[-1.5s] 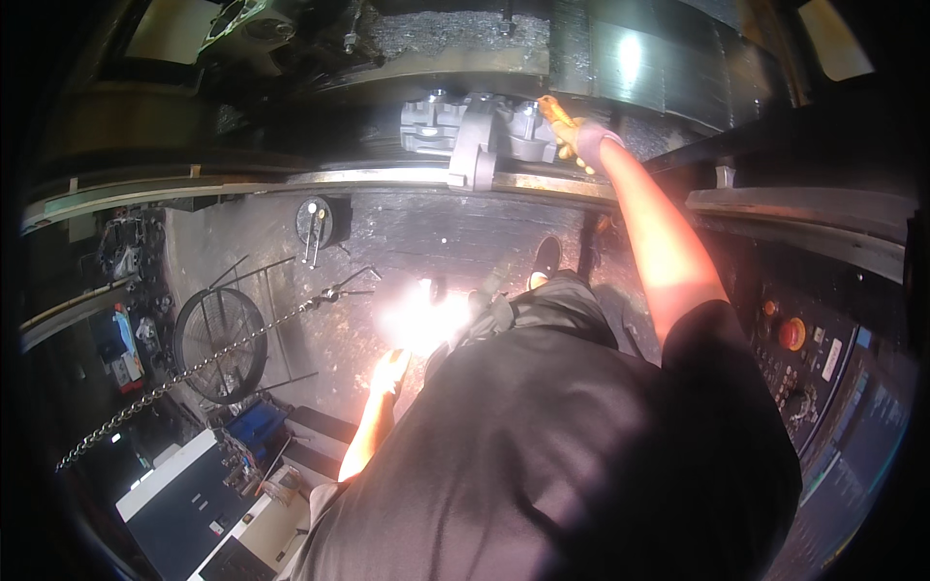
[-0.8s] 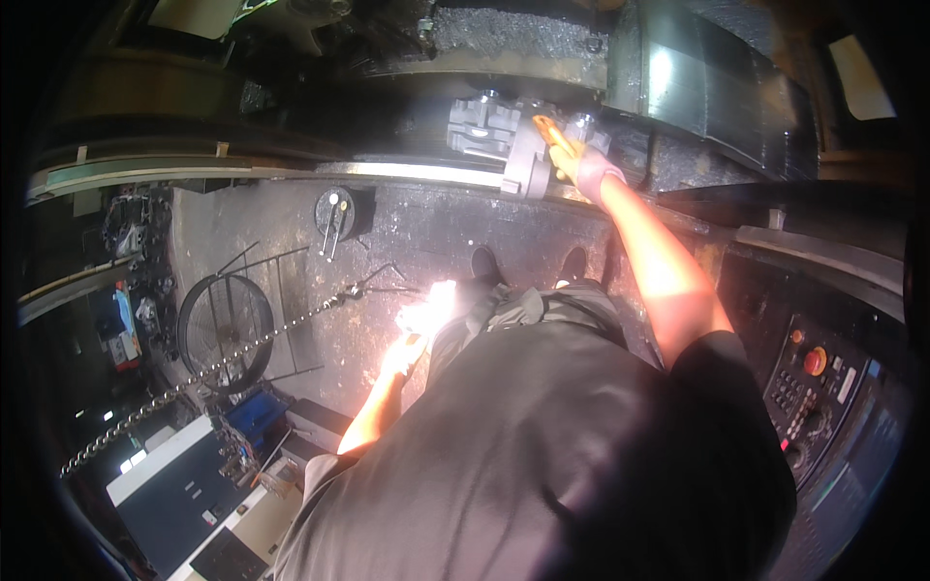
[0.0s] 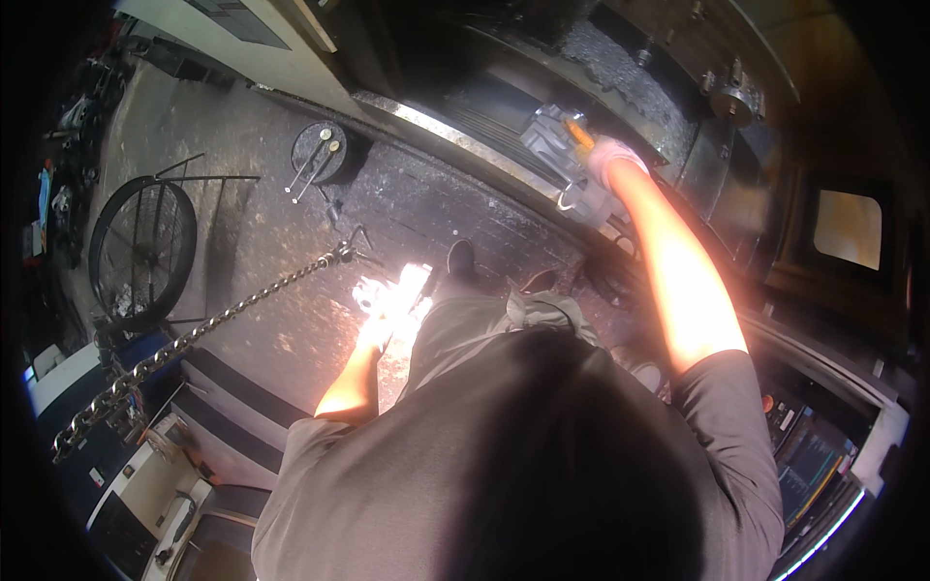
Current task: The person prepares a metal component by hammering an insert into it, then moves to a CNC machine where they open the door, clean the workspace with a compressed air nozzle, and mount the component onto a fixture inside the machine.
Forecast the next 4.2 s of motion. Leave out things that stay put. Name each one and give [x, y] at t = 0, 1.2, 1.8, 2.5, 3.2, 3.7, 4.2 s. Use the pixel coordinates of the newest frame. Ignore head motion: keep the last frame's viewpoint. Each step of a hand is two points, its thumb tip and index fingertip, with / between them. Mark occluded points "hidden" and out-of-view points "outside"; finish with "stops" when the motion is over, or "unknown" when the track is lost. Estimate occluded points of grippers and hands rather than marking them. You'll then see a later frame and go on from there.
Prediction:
orange air blow gun with long nozzle: [580, 135] [644, 298] [665, 273] [685, 254] [620, 273] [649, 290] [652, 248]
left hand: [397, 313]/[393, 308] [436, 286]/[418, 274] [433, 314]/[419, 305] [440, 319]/[424, 310] [429, 309]/[414, 300] [434, 320]/[419, 313] [439, 304]/[422, 307]
right hand: [581, 149]/[595, 145] [636, 313]/[628, 310] [665, 281]/[648, 284] [684, 268]/[672, 272] [615, 288]/[608, 290] [645, 308]/[636, 311] [665, 272]/[672, 273]

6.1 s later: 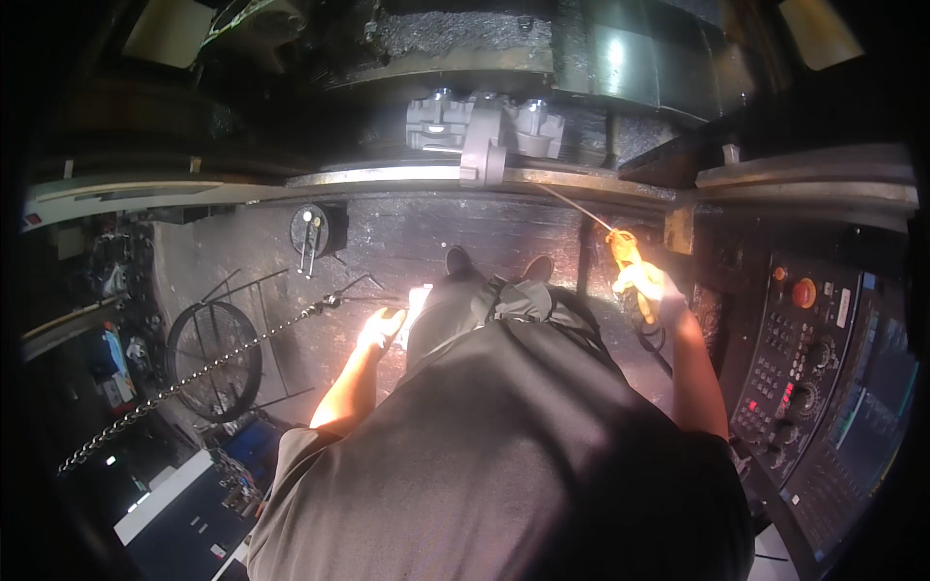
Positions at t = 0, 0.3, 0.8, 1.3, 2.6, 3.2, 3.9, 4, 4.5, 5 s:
orange air blow gun with long nozzle: [623, 248] [624, 236] [679, 244] [753, 170] [599, 182] [595, 211] [540, 210] [528, 186] [398, 83] [410, 53]
left hand: [403, 311]/[394, 309] [399, 302]/[392, 299] [404, 274]/[393, 270] [429, 201]/[425, 199] [396, 292]/[386, 284] [387, 307]/[373, 297] [379, 295]/[369, 289] [387, 292]/[377, 286] [386, 293]/[378, 289] [385, 301]/[374, 296]
right hand: [631, 274]/[626, 283] [628, 269]/[624, 276] [652, 257]/[649, 210] [723, 158]/[739, 158] [598, 221]/[584, 226] [589, 243]/[579, 244] [540, 239]/[530, 238] [523, 221]/[513, 222] [402, 106]/[428, 113] [398, 92]/[420, 104]

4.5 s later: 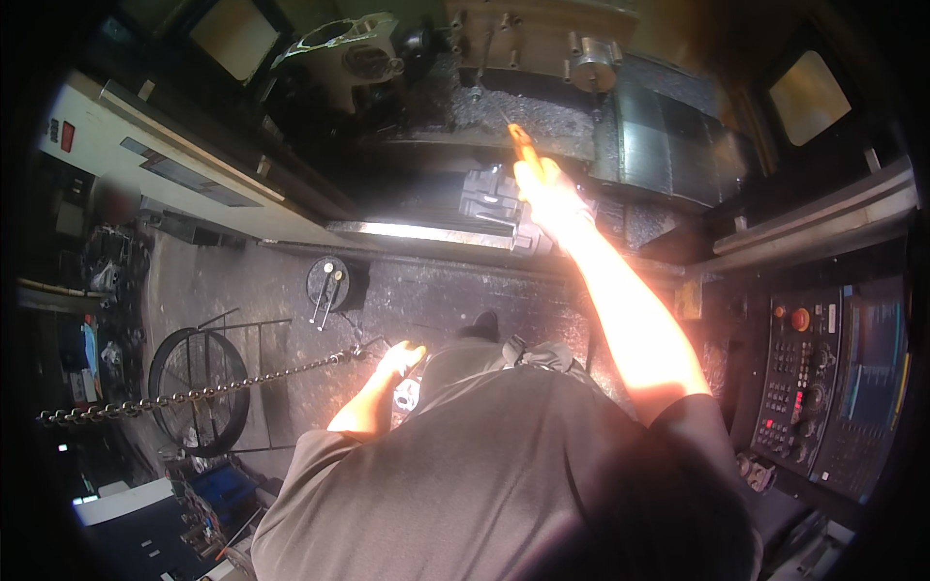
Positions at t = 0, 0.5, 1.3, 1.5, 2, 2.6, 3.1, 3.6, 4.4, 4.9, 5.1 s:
orange air blow gun with long nozzle: [523, 145] [539, 123] [584, 248] [579, 235] [663, 300] [552, 230] [599, 311] [643, 305] [707, 328] [777, 234] [746, 235]
left hand: [425, 349]/[414, 345] [424, 356]/[409, 350] [424, 338]/[412, 334] [425, 331]/[414, 326] [428, 346]/[416, 342] [421, 349]/[411, 346] [430, 348]/[420, 345] [439, 333]/[429, 328] [465, 308]/[457, 303] [485, 258]/[477, 260] [506, 236]/[498, 243]
right hand: [529, 165]/[538, 176] [528, 152]/[534, 167] [585, 276]/[575, 283] [589, 266]/[577, 275] [655, 332]/[644, 326] [559, 258]/[556, 252] [608, 333]/[602, 329] [639, 329]/[633, 325] [691, 329]/[688, 303] [752, 228]/[751, 231] [729, 247]/[722, 265]

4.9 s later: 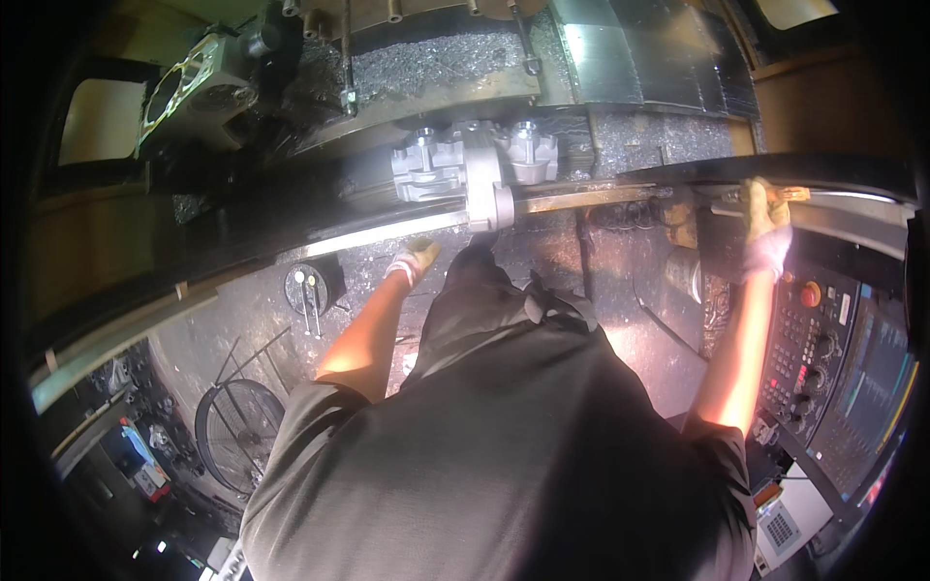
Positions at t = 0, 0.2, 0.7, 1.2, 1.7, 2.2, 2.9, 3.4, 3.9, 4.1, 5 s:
orange air blow gun with long nozzle: [783, 195] [745, 195] stops
gray cast metal housing: [480, 168] [480, 168] [476, 162] [478, 167] [492, 204] [574, 340] [585, 326] [572, 274] [567, 261] stops
left hand: [436, 247]/[429, 246] [450, 214]/[445, 218] [491, 203]/[470, 218] [437, 147]/[445, 161] [467, 158]/[476, 188] [593, 324]/[573, 325] [542, 249]/[521, 243] [297, 306]/[291, 316] [298, 310]/[293, 312] [312, 312]/[307, 313] [357, 272]/[359, 264]
right hand: [750, 183]/[748, 181] [723, 211]/[714, 231] [618, 368]/[605, 376] [606, 364]/[591, 370] [593, 328]/[573, 327] [587, 383]/[592, 366] [605, 384]/[606, 377] [599, 300]/[600, 310] [592, 290]/[595, 293] [593, 289]/[597, 297] [626, 296]/[622, 300]

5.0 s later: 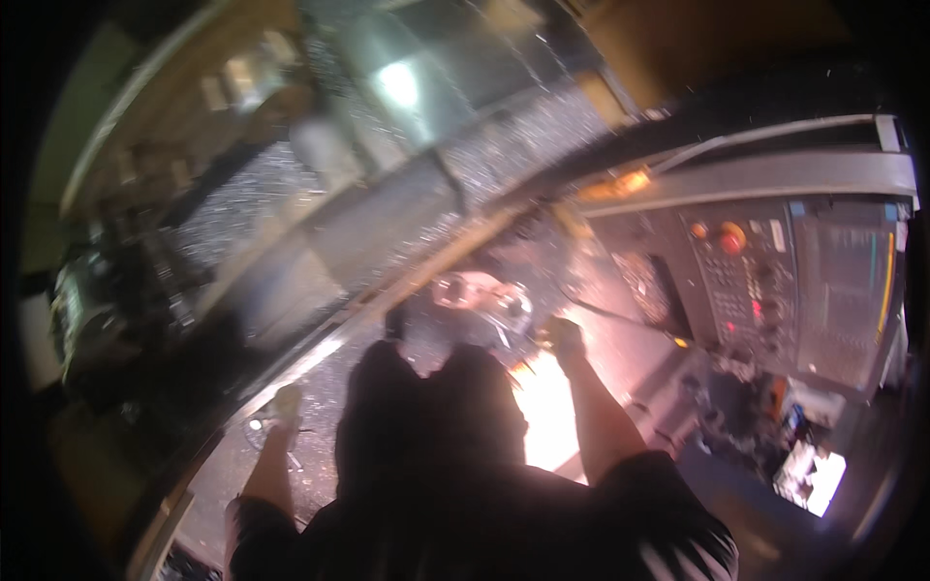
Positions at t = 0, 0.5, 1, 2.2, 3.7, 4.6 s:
orange air blow gun with long nozzle: [620, 186] [620, 186] [620, 186] [605, 479] [586, 369] [502, 364]
left hand: [292, 401]/[290, 392] [321, 439]/[313, 435] [410, 513]/[397, 518] [435, 502]/[437, 500] [443, 511]/[440, 509] [460, 497]/[461, 498]
right hand: [546, 325]/[544, 329] [538, 281]/[534, 283] [530, 218]/[535, 205] [544, 425]/[517, 407] [577, 359]/[575, 346] [497, 340]/[489, 331]

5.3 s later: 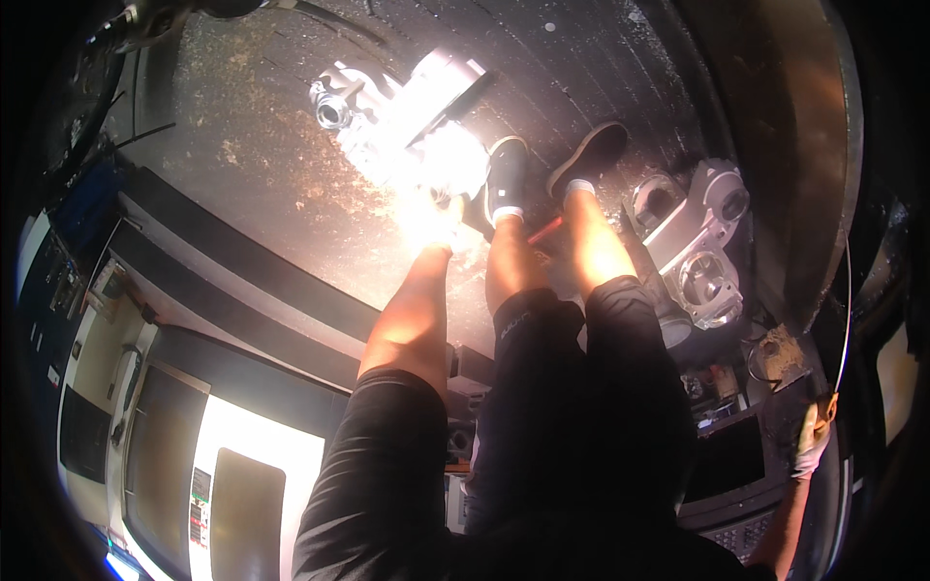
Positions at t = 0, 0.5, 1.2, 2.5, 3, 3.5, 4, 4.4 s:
orange air blow gun with long nozzle: [824, 417] [808, 420] [780, 412] [789, 444] [798, 462] [852, 484] [832, 462] [868, 450]
left hand: [460, 203]/[430, 189] [458, 203]/[442, 183] [399, 132]/[381, 144] unknown
right hand: [817, 404]/[827, 389] [794, 413]/[782, 422] [767, 406]/[770, 396] [774, 467]/[774, 452] [785, 491]/[777, 473] [830, 510]/[835, 497] [805, 495]/[808, 478] [855, 478]/[854, 451]

